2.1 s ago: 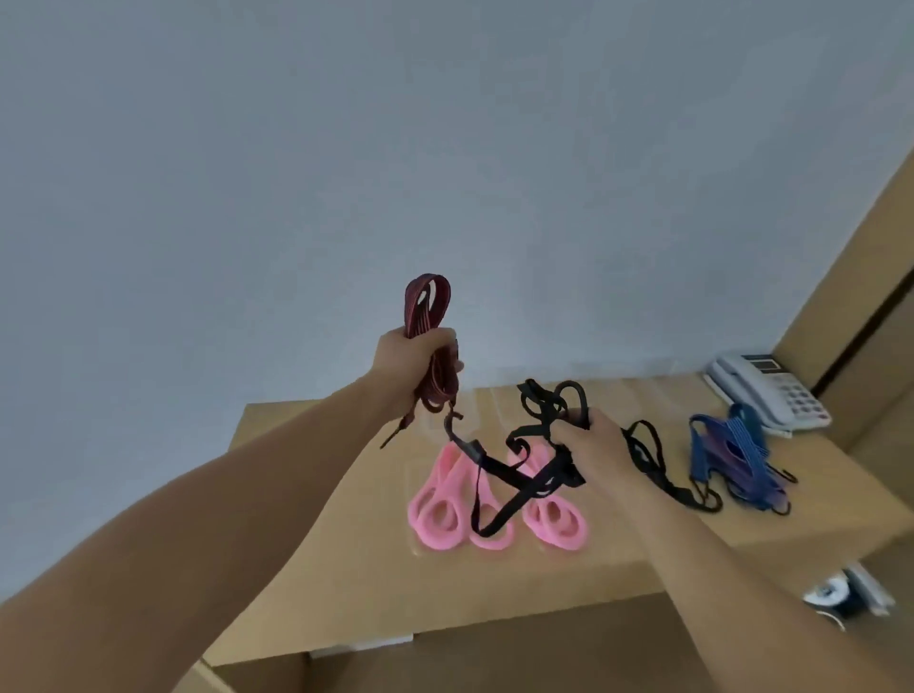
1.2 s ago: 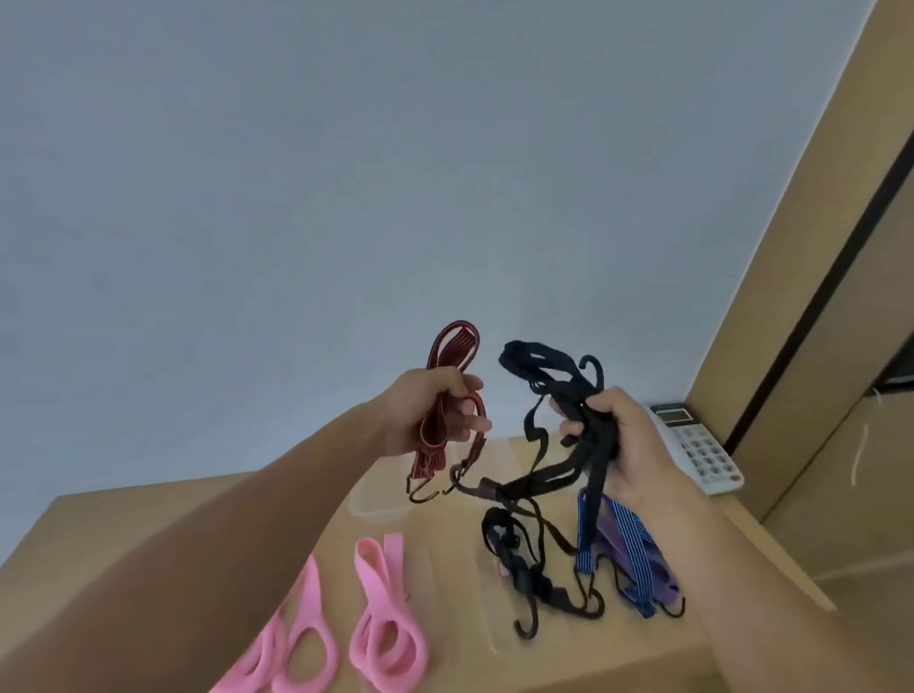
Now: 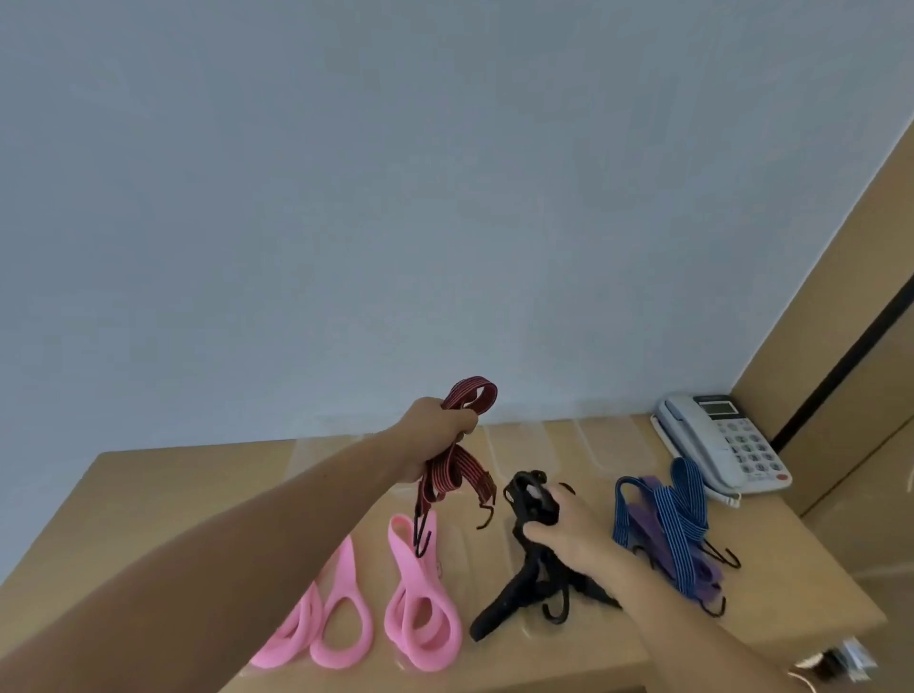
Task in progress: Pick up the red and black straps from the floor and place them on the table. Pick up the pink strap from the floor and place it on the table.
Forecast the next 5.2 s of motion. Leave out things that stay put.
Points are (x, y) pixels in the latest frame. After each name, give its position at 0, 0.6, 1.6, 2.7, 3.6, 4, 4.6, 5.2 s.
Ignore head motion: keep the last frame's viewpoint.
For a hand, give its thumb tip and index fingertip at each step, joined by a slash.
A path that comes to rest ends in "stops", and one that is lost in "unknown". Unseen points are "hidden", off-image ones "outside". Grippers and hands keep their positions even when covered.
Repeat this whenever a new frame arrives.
red striped strap with hooks: (454, 450) (485, 457) (670, 489) (696, 524) hidden hidden hidden hidden
left hand: (468, 431)/(460, 428) (498, 447)/(496, 445) (677, 526)/(665, 486) (603, 494)/(579, 467) outside unknown
right hand: (524, 528)/(526, 497) (536, 519)/(545, 491) (681, 456)/(663, 467) (668, 484)/(704, 455) outside/(60, 671) outside outside outside

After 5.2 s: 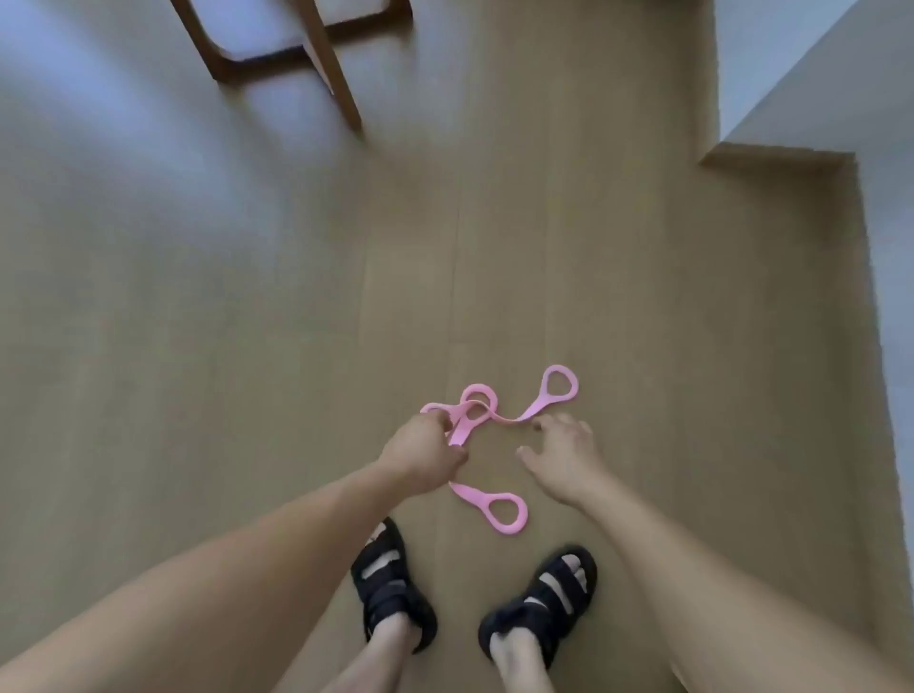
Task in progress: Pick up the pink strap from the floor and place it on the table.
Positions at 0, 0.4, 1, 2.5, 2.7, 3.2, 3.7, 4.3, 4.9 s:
pink strap with loop handles: (456, 443) (452, 457) (492, 434) hidden hidden hidden hidden hidden hidden
pink strap with loop handles: (511, 419) (506, 419) (539, 398) hidden hidden hidden hidden hidden hidden
left hand: (457, 450)/(449, 433) (460, 464)/(450, 453) (487, 418)/(490, 425) unknown
right hand: (524, 445)/(533, 427) (505, 436)/(508, 417) (532, 401)/(535, 392) unknown

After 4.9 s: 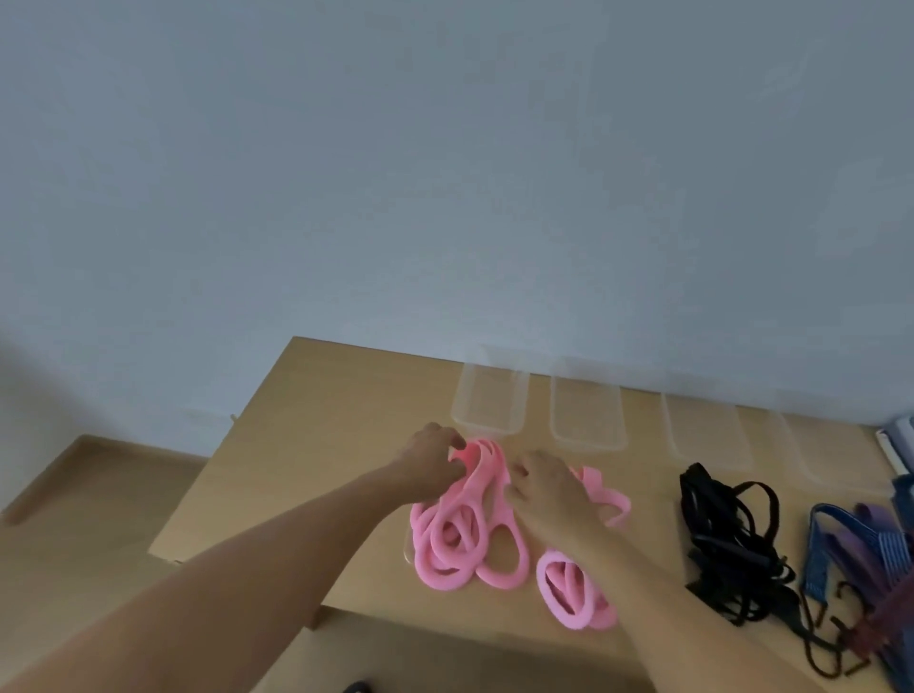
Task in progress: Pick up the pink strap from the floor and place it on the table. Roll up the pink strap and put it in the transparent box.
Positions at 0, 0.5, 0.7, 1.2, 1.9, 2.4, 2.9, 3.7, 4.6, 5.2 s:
pink strap with loop handles: (457, 514) (444, 504) (440, 506) (441, 463) (472, 417) (478, 397) (473, 417) (465, 414) (466, 396) (467, 403)
left hand: (459, 462)/(462, 443) (434, 459)/(446, 446) (433, 454)/(451, 444) (471, 362)/(479, 371) (470, 285)/(476, 329) (480, 303)/(480, 311) (477, 328)/(483, 333) (476, 331)/(485, 337) (478, 333)/(475, 340) (471, 338)/(469, 320)
right hand: (511, 486)/(513, 485) (446, 558)/(453, 537) (454, 527)/(463, 540) (496, 350)/(487, 351) (492, 299)/(485, 280) (509, 282)/(501, 304) (497, 315)/(500, 311) (490, 327)/(487, 318) (488, 335)/(489, 331) (488, 352)/(485, 316)

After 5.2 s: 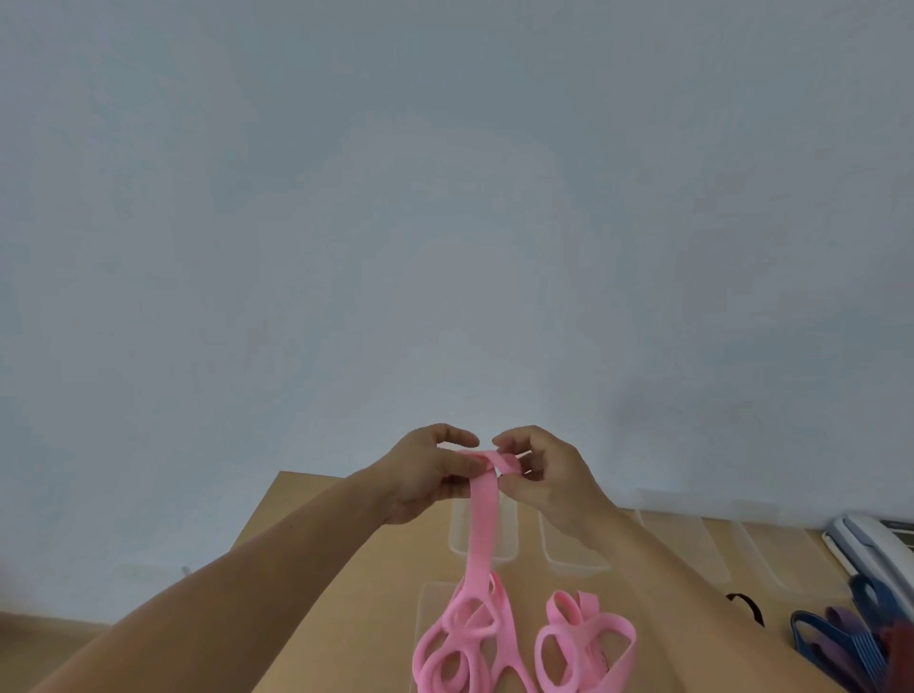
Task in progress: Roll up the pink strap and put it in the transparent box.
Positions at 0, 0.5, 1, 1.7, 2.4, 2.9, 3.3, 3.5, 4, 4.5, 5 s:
pink strap with loop handles: (483, 529) (485, 522) (492, 510) (494, 503) (501, 505) (498, 501) (494, 502) (491, 495) (504, 499) (503, 489) (497, 498)
left hand: (483, 468)/(478, 452) (497, 462)/(485, 460) (490, 458)/(505, 463) (497, 465)/(486, 438) (499, 468)/(514, 458) (504, 451)/(496, 442) (499, 472)/(493, 442) (501, 477)/(496, 462) (505, 459)/(503, 452) (506, 472)/(509, 468) (491, 451)/(508, 476)
right hand: (497, 480)/(493, 449) (496, 458)/(488, 456) (490, 456)/(490, 442) (501, 443)/(500, 449) (501, 443)/(502, 428) (507, 446)/(512, 437) (509, 455)/(510, 453) (510, 463)/(514, 454) (506, 475)/(511, 455) (503, 456)/(507, 445) (493, 475)/(497, 449)

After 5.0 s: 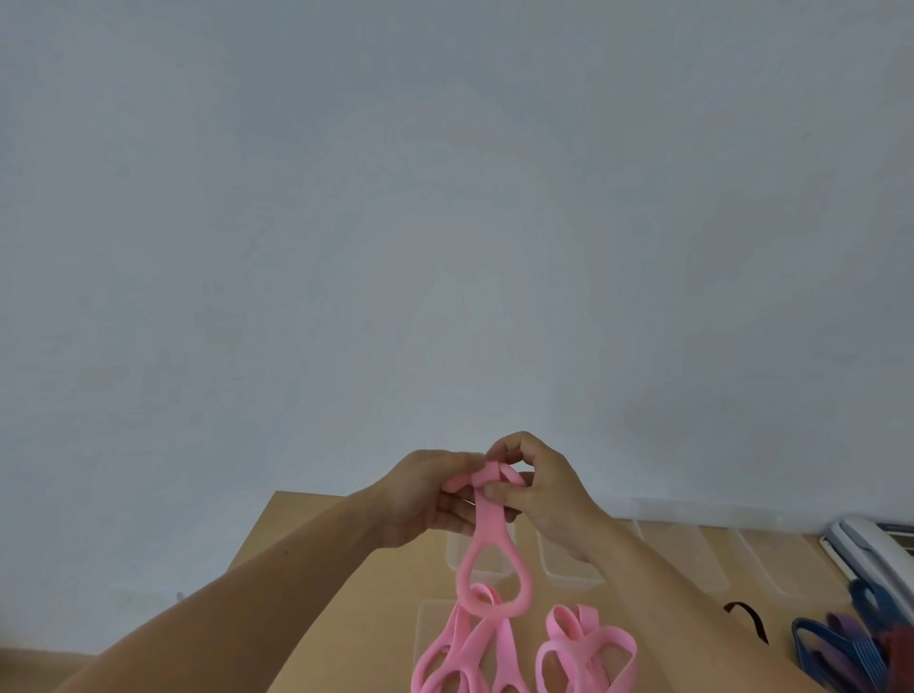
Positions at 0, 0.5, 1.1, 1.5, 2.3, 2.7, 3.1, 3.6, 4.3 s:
pink strap with loop handles: (490, 512) (492, 501) (478, 505) (484, 504) (496, 492) (499, 490) (502, 478) (492, 486) (474, 489)
left hand: (483, 464)/(501, 489) (493, 494)/(489, 461) (478, 518)/(490, 503) (486, 480)/(493, 491) (486, 502)/(491, 500) (497, 474)/(493, 479) (501, 468)/(495, 459) (496, 488)/(487, 472) (467, 484)/(465, 476)
right hand: (486, 489)/(489, 462) (496, 463)/(496, 483) (491, 483)/(487, 475) (486, 495)/(486, 470) (491, 488)/(502, 467) (495, 503)/(504, 470) (498, 490)/(504, 459) (503, 483)/(495, 464) (486, 481)/(482, 468)

